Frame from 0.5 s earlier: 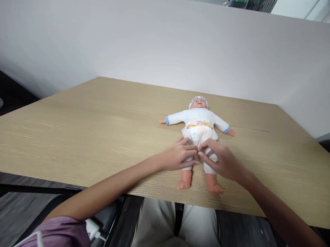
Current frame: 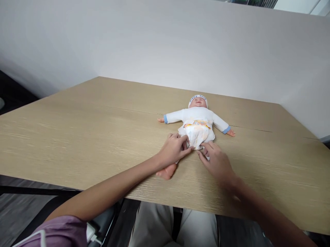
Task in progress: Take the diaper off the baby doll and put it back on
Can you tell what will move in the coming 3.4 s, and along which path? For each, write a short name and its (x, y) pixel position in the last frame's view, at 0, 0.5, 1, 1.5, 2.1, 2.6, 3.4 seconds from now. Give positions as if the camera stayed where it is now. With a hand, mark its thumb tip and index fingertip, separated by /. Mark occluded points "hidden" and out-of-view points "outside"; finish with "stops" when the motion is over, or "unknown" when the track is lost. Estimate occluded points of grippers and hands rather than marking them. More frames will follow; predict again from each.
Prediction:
left hand: (194, 148)/(186, 148) (191, 146)/(189, 146) (192, 147)/(186, 149) (191, 145)/(185, 139) (193, 143)/(189, 143) (188, 138)/(187, 139) (181, 123)/(178, 114)
right hand: (199, 151)/(200, 151) (198, 155)/(197, 149) (198, 149)/(200, 148) (199, 149)/(202, 146) (200, 147)/(202, 148) (202, 145)/(204, 147) (214, 129)/(220, 119)

